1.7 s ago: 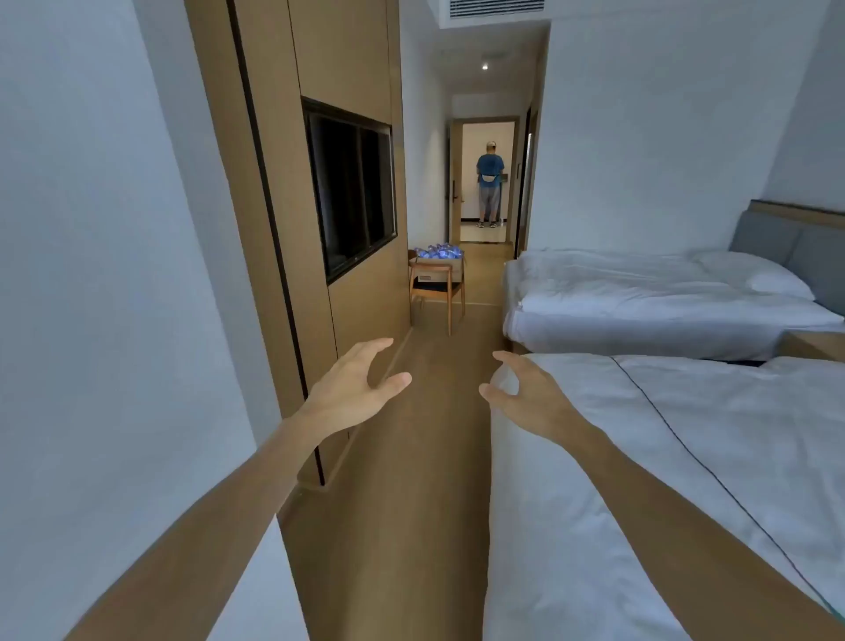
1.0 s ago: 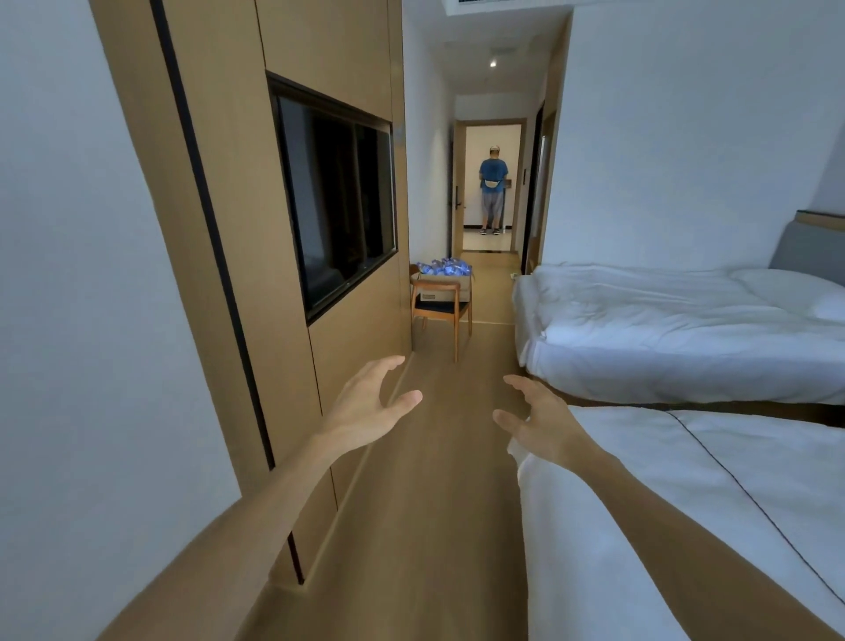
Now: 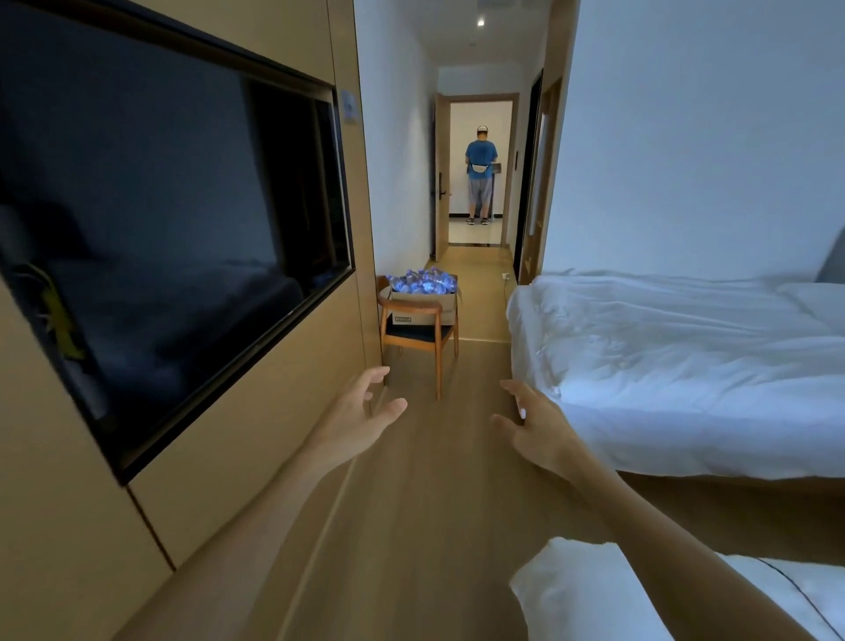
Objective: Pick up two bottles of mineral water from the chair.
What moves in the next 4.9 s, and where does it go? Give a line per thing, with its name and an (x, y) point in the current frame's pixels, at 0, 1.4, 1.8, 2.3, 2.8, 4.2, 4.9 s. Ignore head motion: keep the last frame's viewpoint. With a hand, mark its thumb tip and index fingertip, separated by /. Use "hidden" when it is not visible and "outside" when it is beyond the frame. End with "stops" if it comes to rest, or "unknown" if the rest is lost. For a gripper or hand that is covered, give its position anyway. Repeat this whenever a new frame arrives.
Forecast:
clear water bottle with blue cap and label: hidden hidden hidden (440, 276) (440, 276) (436, 274) (430, 251)
left hand: (405, 398)/(390, 365) (446, 252)/(443, 250) (442, 245)/(439, 247) (433, 244)/(431, 246) (423, 254)/(423, 255) (427, 263)/(426, 264) (424, 247)/(423, 252)
right hand: (492, 415)/(504, 380) (476, 270)/(478, 263) (468, 264)/(469, 257) (453, 258)/(454, 254) (445, 267)/(444, 267) (442, 279)/(437, 276) (435, 254)/(431, 254)

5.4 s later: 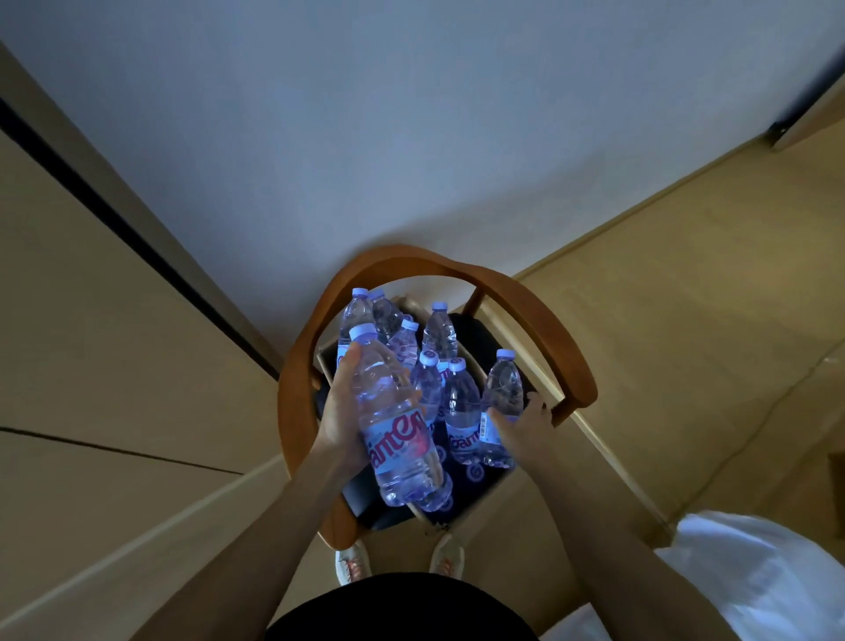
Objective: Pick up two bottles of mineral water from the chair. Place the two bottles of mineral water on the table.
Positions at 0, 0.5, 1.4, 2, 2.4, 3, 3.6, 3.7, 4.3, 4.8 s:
clear water bottle with blue cap and label: (392, 420) (362, 405) (109, 611) outside hidden hidden hidden hidden hidden hidden
clear water bottle with blue cap and label: (500, 407) (493, 399) (245, 452) outside outside hidden hidden hidden hidden hidden
left hand: (365, 346)/(396, 369) (330, 334)/(364, 352) outside/(33, 561) unknown
right hand: (489, 413)/(526, 398) (477, 404)/(481, 391) (205, 464)/(212, 440) outside unknown

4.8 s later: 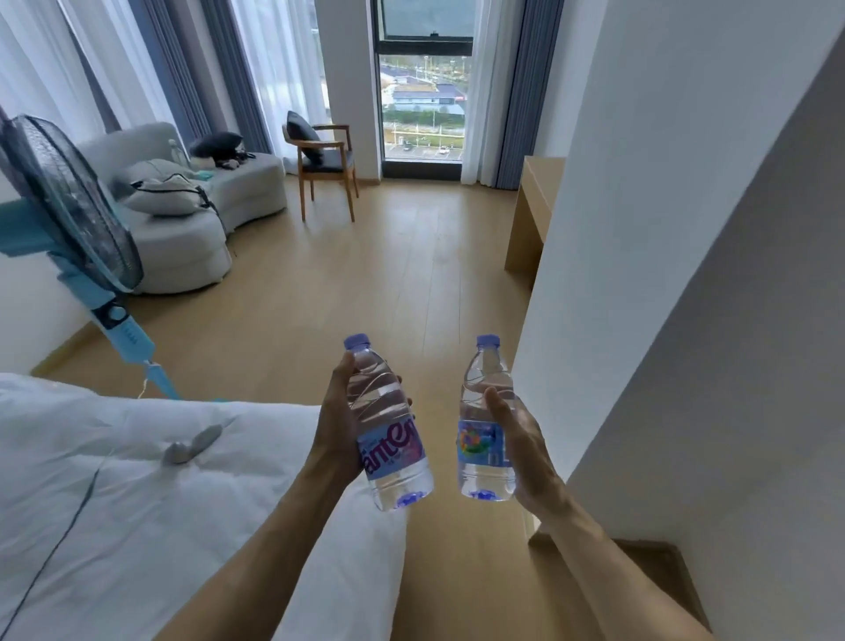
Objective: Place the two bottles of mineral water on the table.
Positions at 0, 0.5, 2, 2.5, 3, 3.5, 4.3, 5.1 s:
clear water bottle with blue cap and label: (387, 426) (402, 292) (442, 161) (467, 144) (507, 136) (551, 141) (593, 156) (596, 159)
clear water bottle with blue cap and label: (487, 420) (469, 282) (475, 150) (497, 133) (527, 128) (565, 129) (598, 145) (600, 147)
left hand: (356, 357)/(380, 375) (389, 224)/(403, 236) (444, 114)/(449, 125) (469, 101)/(474, 108) (509, 92)/(511, 101) (556, 99)/(552, 105) (593, 119)/(598, 120) (598, 122)/(606, 120)
right hand: (488, 398)/(479, 390) (467, 255)/(463, 262) (474, 132)/(472, 138) (496, 114)/(495, 124) (527, 110)/(528, 120) (565, 111)/(569, 121) (590, 135)/(603, 133) (595, 132)/(609, 137)

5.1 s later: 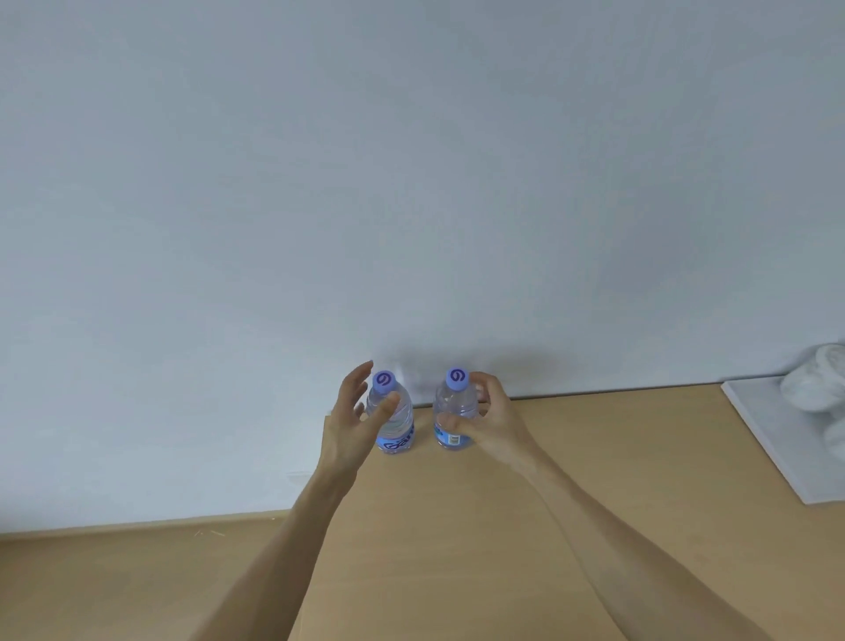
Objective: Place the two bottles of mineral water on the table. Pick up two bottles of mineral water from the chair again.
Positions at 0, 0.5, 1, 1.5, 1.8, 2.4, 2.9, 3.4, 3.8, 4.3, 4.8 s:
clear water bottle with blue cap and label: (391, 415) (385, 395) (385, 395) hidden hidden hidden hidden hidden hidden hidden hidden
left hand: (395, 394)/(377, 364) (443, 404)/(449, 396) outside outside outside unknown
right hand: (440, 419)/(462, 379) (535, 456)/(541, 452) outside unknown

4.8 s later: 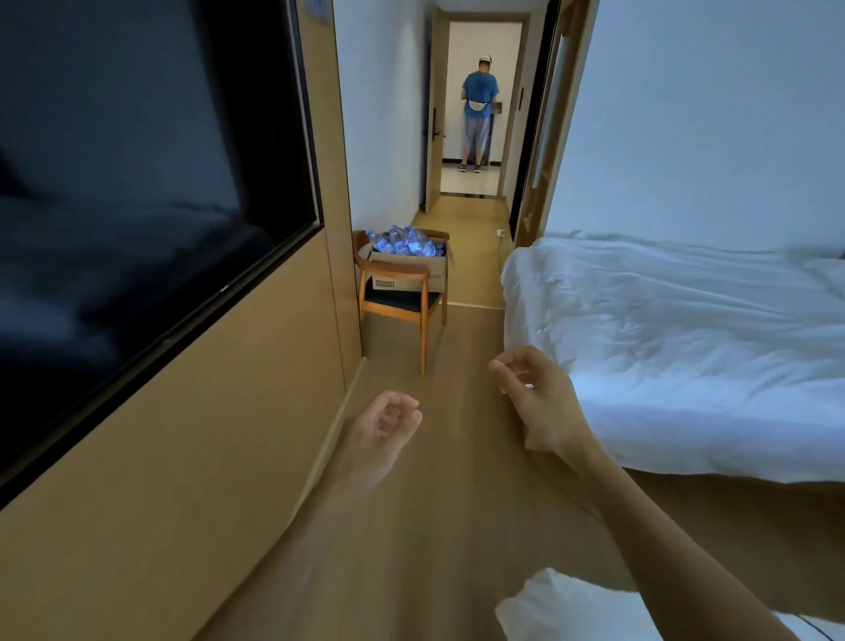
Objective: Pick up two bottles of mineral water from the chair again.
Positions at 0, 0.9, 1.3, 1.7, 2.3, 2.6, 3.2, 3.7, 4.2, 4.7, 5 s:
clear water bottle with blue cap and label: hidden hidden hidden (424, 253) (424, 253) (424, 253) (422, 239) (423, 235) (424, 235) (415, 212) (414, 208)
left hand: (419, 414)/(419, 412) (444, 234)/(444, 235) (436, 220)/(436, 219) (430, 210)/(430, 211) (418, 222)/(416, 224) (410, 234)/(404, 238) (410, 230)/(410, 234) (406, 216)/(411, 217) (420, 234)/(417, 235) (406, 207)/(406, 212) (404, 199)/(407, 207)
right hand: (493, 361)/(496, 366) (476, 212)/(477, 216) (464, 201)/(466, 205) (453, 192)/(455, 195) (429, 208)/(430, 210) (423, 212)/(424, 214) (417, 221)/(418, 223) (420, 227)/(420, 232) (425, 227)/(425, 230) (419, 212)/(417, 216) (415, 214)/(416, 213)

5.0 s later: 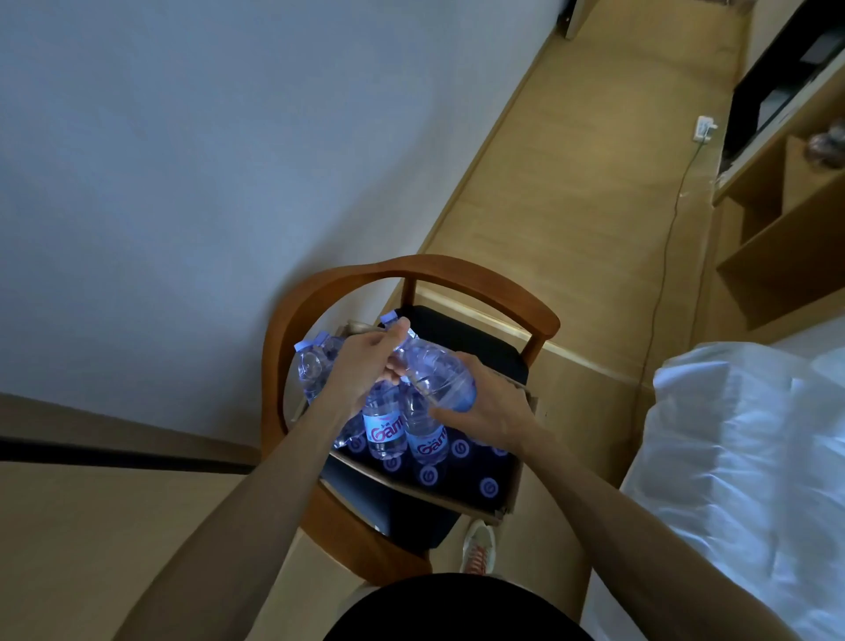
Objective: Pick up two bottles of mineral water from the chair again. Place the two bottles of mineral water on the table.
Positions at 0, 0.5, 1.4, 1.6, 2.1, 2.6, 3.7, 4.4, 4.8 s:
clear water bottle with blue cap and label: (434, 373) (493, 372) (483, 348) (465, 343) (373, 393) outside hidden hidden hidden
clear water bottle with blue cap and label: (425, 427) (423, 415) (370, 381) (352, 395) (282, 544) outside hidden hidden hidden
left hand: (405, 323)/(411, 350) (424, 390)/(417, 384) (327, 322)/(347, 322) (302, 312)/(320, 341) (137, 494)/(177, 499) unknown
right hand: (429, 410)/(449, 358) (479, 369)/(481, 361) (470, 343)/(465, 343) (461, 340)/(451, 338) (364, 378)/(335, 377) outside unknown

